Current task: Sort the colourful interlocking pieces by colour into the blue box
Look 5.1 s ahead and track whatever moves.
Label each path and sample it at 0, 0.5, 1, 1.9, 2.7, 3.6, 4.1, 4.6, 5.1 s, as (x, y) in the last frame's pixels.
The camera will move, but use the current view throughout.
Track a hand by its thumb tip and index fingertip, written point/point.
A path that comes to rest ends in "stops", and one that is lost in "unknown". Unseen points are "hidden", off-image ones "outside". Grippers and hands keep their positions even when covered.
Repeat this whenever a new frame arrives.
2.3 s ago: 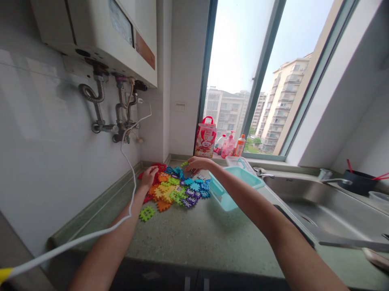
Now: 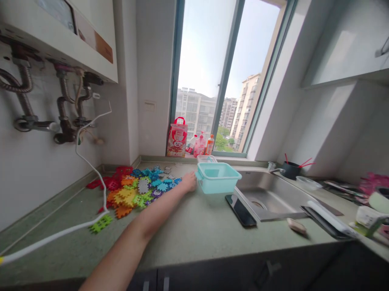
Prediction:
pile of colourful interlocking pieces: (135, 190) (135, 190) (120, 187) (120, 185) (122, 188) (118, 190) stops
small stack of blue interlocking pieces: hidden hidden hidden hidden (151, 197) (152, 196) (150, 199) (168, 199) (165, 199)
left hand: (196, 184)/(200, 176) (191, 194)/(188, 185) (156, 199)/(163, 192) (146, 202)/(153, 190) (146, 195)/(146, 189) (144, 202)/(142, 197) (146, 206)/(145, 197) (166, 206)/(164, 198) (158, 191)/(158, 188)

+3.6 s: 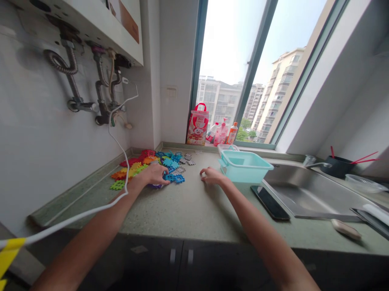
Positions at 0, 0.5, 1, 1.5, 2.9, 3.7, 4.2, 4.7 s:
small stack of blue interlocking pieces: (175, 178) (174, 180) (190, 182) (188, 181) (187, 177) (190, 182) (235, 153) hidden
blue interlocking piece: hidden hidden hidden hidden (168, 167) (180, 170) (187, 182) (193, 183)
left hand: (168, 182)/(166, 177) (170, 185)/(169, 178) (189, 188)/(187, 181) (181, 173)/(181, 171) (170, 169)/(168, 169) (184, 174)/(180, 169) (190, 187)/(187, 181) (191, 185)/(193, 181)
right hand: (203, 179)/(200, 175) (187, 185)/(179, 180) (195, 179)/(195, 175) (190, 183)/(188, 179) (193, 182)/(188, 171) (191, 186)/(186, 181) (232, 156)/(233, 152) (219, 161)/(217, 159)

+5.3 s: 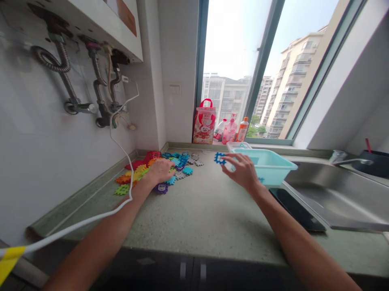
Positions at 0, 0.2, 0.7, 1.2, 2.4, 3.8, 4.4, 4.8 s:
pile of colourful interlocking pieces: (152, 171) (152, 171) (152, 171) (152, 171) (152, 171) hidden (158, 184) (157, 185)
blue interlocking piece: (220, 158) (248, 150) (253, 157) hidden hidden hidden hidden hidden
blue interlocking piece: hidden hidden hidden hidden (178, 172) (200, 185) (211, 191) (209, 190)
left hand: (175, 170)/(175, 168) (185, 173)/(184, 166) (179, 169)/(176, 167) (168, 171)/(171, 167) (180, 178)/(179, 169) unknown
right hand: (225, 165)/(223, 160) (252, 153)/(253, 150) (248, 155)/(252, 155) (251, 161)/(256, 162) (211, 179)/(206, 176) (205, 191)/(202, 186) (206, 185)/(205, 183) (203, 185)/(199, 183)

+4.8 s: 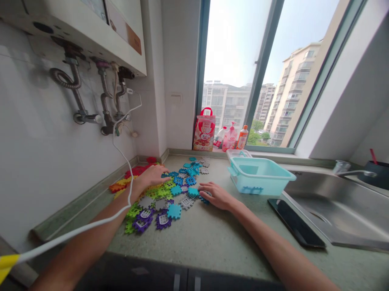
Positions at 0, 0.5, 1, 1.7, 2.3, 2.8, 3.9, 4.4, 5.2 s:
bunch of blue interlocking pieces: hidden (179, 180) (181, 181) (188, 180) (199, 190) (203, 191) (249, 158) hidden hidden
blue piece with white centre: hidden hidden hidden hidden hidden hidden (191, 180) (191, 180) (200, 186)
left hand: (169, 179)/(169, 174) (163, 176)/(166, 168) (177, 184)/(181, 177) (184, 182)/(185, 178) (194, 194)/(196, 189) (193, 190)/(195, 177) (173, 172)/(171, 169) (174, 172)/(174, 170) (203, 220)/(207, 212)
right hand: (200, 193)/(196, 191) (203, 191)/(201, 192) (203, 191)/(201, 192) (204, 188)/(202, 189) (199, 197)/(195, 188) (205, 196)/(199, 188) (246, 163)/(248, 157) (208, 182)/(202, 173) (206, 190)/(201, 183)

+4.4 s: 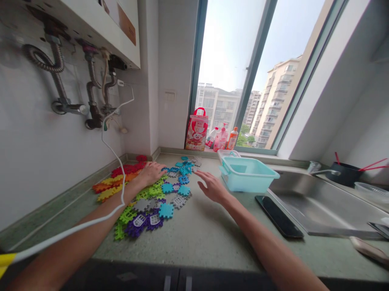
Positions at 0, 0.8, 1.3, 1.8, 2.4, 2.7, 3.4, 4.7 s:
pile of colourful interlocking pieces: (145, 192) (145, 192) (145, 192) (145, 192) (145, 192) (145, 192) (139, 185) (137, 181)
blue piece with white centre: hidden (201, 214) (192, 198) (190, 195) (192, 193) (202, 181) (189, 197) hidden
blue piece with white centre: (184, 179) (192, 185) (197, 184) (193, 193) (195, 192) (203, 180) (191, 197) hidden
blue piece with white centre: hidden hidden hidden hidden hidden (181, 183) (188, 195) hidden
left hand: (166, 171)/(166, 169) (196, 219)/(201, 211) (181, 194)/(186, 188) (179, 179)/(178, 177) (177, 168)/(172, 164) (180, 188)/(184, 179) (160, 208)/(166, 195) (168, 173)/(163, 171)
right hand: (201, 181)/(195, 172) (199, 189)/(193, 182) (197, 187)/(197, 182) (192, 202)/(190, 194) (195, 201)/(192, 193) (201, 187)/(198, 180) (191, 201)/(186, 194) (197, 184)/(196, 175)

